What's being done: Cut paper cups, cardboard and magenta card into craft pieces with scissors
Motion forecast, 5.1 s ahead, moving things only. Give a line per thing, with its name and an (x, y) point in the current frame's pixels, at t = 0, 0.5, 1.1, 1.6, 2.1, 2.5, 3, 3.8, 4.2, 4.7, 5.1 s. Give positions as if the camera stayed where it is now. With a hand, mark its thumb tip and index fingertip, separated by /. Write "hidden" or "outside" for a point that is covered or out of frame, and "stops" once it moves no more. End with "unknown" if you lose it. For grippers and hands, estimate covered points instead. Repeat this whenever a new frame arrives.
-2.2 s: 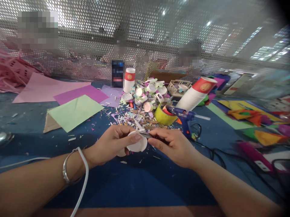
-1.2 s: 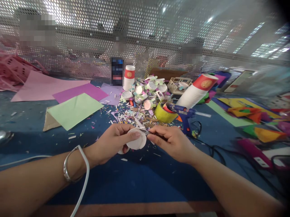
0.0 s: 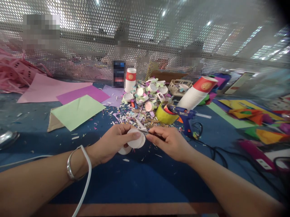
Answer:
small metal scissors: (150, 134) (150, 135) (150, 136) (152, 128) (150, 129) (150, 129) (151, 133) (151, 137) (152, 136) stops
white paper cup base: (136, 139) (136, 141) (134, 141) (134, 143) (141, 144) (141, 143) (140, 139) (142, 143) (143, 143) (143, 141) (141, 141)
left hand: (144, 133)/(137, 139) (145, 136)/(138, 141) (144, 138)/(137, 144) (143, 137)/(136, 143) (144, 141)/(140, 145) (145, 142)/(137, 141) (144, 137)/(135, 137) (149, 142)/(137, 141) (148, 143)/(138, 140) (147, 140)/(141, 138) (146, 138)/(142, 141)
right hand: (146, 136)/(151, 142) (147, 138)/(151, 143) (147, 139)/(151, 144) (149, 133)/(155, 140) (148, 133)/(150, 137) (148, 133)/(149, 137) (148, 138)/(152, 142) (149, 143)/(151, 144) (149, 142)/(154, 145) (149, 140)/(157, 145) (148, 141)/(157, 146)

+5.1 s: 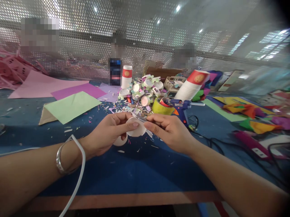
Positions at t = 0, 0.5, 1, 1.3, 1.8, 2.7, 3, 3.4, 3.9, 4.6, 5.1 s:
small metal scissors: (147, 121) (148, 115) (150, 113) (150, 112) (150, 114) (148, 117) (148, 117) (147, 115) (146, 113) (148, 116) (148, 118)
white paper cup base: (136, 127) (134, 125) (138, 134) (138, 134) (138, 134) (138, 134) (138, 134) (138, 134) (138, 134) (138, 134) (137, 138)
white paper cup base: (120, 140) (120, 140) (120, 140) (120, 140) (120, 140) (120, 140) (119, 139) (129, 123) (139, 124) (136, 124) hidden
left hand: (141, 123)/(137, 127) (140, 121)/(136, 125) (135, 130)/(138, 112) (123, 115)/(130, 113) (133, 127)/(128, 128) (121, 120)/(124, 117) (119, 128)/(118, 127) (125, 117)/(124, 117) (138, 125)/(137, 119) (134, 128)/(133, 128) (132, 131)/(135, 130)
right hand: (143, 126)/(152, 132) (146, 119)/(151, 129) (146, 115)/(151, 124) (147, 114)/(152, 123) (145, 118)/(151, 123) (143, 122)/(149, 125) (144, 121)/(152, 125) (143, 118)/(148, 124) (144, 118)/(145, 123) (142, 120)/(149, 124) (140, 122)/(149, 126)

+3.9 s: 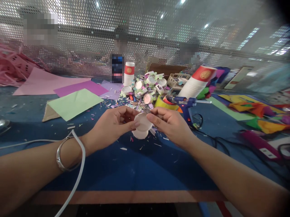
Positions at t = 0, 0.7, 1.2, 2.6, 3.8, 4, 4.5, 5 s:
small metal scissors: (150, 110) (151, 114) (151, 116) (153, 114) (147, 119) stops
white paper cup base: (140, 133) (140, 133) (140, 136) (143, 123) (136, 111) (136, 112) stops
white paper cup base: (143, 122) (139, 121) hidden (143, 122) (135, 111) (135, 112) stops
left hand: (141, 123)/(140, 117) (137, 126)/(136, 126) (135, 129)/(138, 128) (140, 125)/(142, 127) (132, 119)/(127, 121) (132, 120)/(127, 122) (131, 120)/(129, 122) (132, 119)/(131, 118)
right hand: (147, 115)/(149, 121) (145, 117)/(153, 122) (143, 120)/(152, 124) (148, 119)/(148, 120) (143, 122)/(148, 129) (143, 122)/(151, 131) stops

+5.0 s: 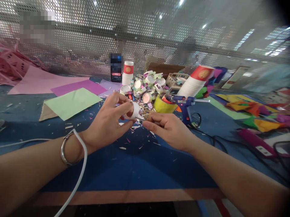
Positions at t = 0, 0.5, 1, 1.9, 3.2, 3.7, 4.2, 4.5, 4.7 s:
small metal scissors: (145, 120) (149, 113) (149, 113) (148, 113) (149, 114) (153, 121) (154, 113) stops
white paper cup base: (133, 110) (136, 112) (137, 112) (136, 113) (130, 115) (138, 133) (140, 133) (138, 129) (138, 129)
white paper cup base: (132, 110) (136, 112) (137, 112) (136, 113) (130, 115) (138, 133) (140, 133) (138, 129) (138, 129)
left hand: (131, 118)/(130, 117) (132, 119)/(132, 119) (128, 117)/(132, 120) (133, 119)/(126, 124) (132, 117)/(125, 121) (145, 131)/(141, 132) (149, 131)/(144, 131) (145, 126)/(140, 127) (145, 126)/(140, 127)
right hand: (142, 123)/(150, 132) (148, 115)/(156, 127) (147, 116)/(155, 129) (149, 115)/(156, 129) (148, 116)/(157, 128) (141, 129)/(147, 127) (144, 126)/(149, 126) stops

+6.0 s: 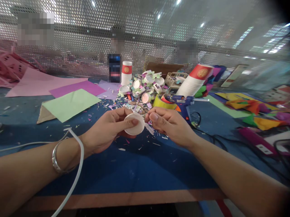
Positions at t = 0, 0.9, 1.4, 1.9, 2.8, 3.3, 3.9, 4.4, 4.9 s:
small metal scissors: (150, 113) (149, 120) (149, 120) (149, 121) (149, 123) (149, 122) (151, 116) (147, 122) (149, 122)
white paper cup base: (135, 124) (136, 126) (137, 126) (135, 128) (135, 130) (134, 131) (133, 130) (134, 136) (136, 137)
white paper cup base: (135, 124) (136, 126) (137, 126) (135, 128) (135, 130) (134, 131) (133, 130) (134, 136) (136, 137)
left hand: (141, 120)/(137, 121) (143, 122)/(139, 122) (143, 123)/(140, 123) (143, 125)/(136, 129) (143, 126)/(135, 131) (144, 127)/(136, 132) (143, 127)/(140, 130) (145, 131)/(142, 136) (147, 131)/(142, 139)
right hand: (150, 114)/(149, 123) (144, 127)/(150, 128) (146, 124)/(152, 129) (145, 126)/(151, 131) (143, 126)/(152, 132) (145, 126)/(153, 132) (145, 124)/(154, 127) (142, 134)/(145, 129) (144, 133)/(148, 130)

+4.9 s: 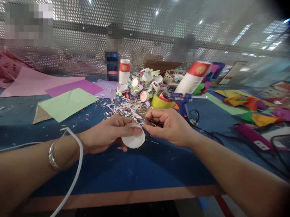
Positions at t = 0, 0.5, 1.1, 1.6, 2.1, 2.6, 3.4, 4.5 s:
small metal scissors: (147, 121) (151, 112) (148, 119) (146, 122) (146, 124) (147, 122) (149, 110) (148, 112)
white paper cup base: (133, 136) (133, 132) (133, 123) (132, 124) (134, 126) (134, 124) (134, 125) (142, 127)
white paper cup base: (133, 136) (133, 132) (133, 123) (132, 124) (134, 126) (134, 124) (134, 125) (142, 127)
left hand: (145, 130)/(140, 137) (145, 125)/(139, 133) (137, 123)/(133, 128) (132, 126)/(132, 130) (138, 128)/(134, 131) (139, 126)/(135, 130) (139, 128)/(138, 121) (140, 137)/(139, 120)
right hand: (142, 132)/(146, 128) (144, 119)/(150, 117) (142, 126)/(149, 126) (140, 130)/(148, 129) (140, 130)/(152, 133) (142, 131)/(151, 132) (144, 118)/(154, 122) (146, 118)/(148, 120)

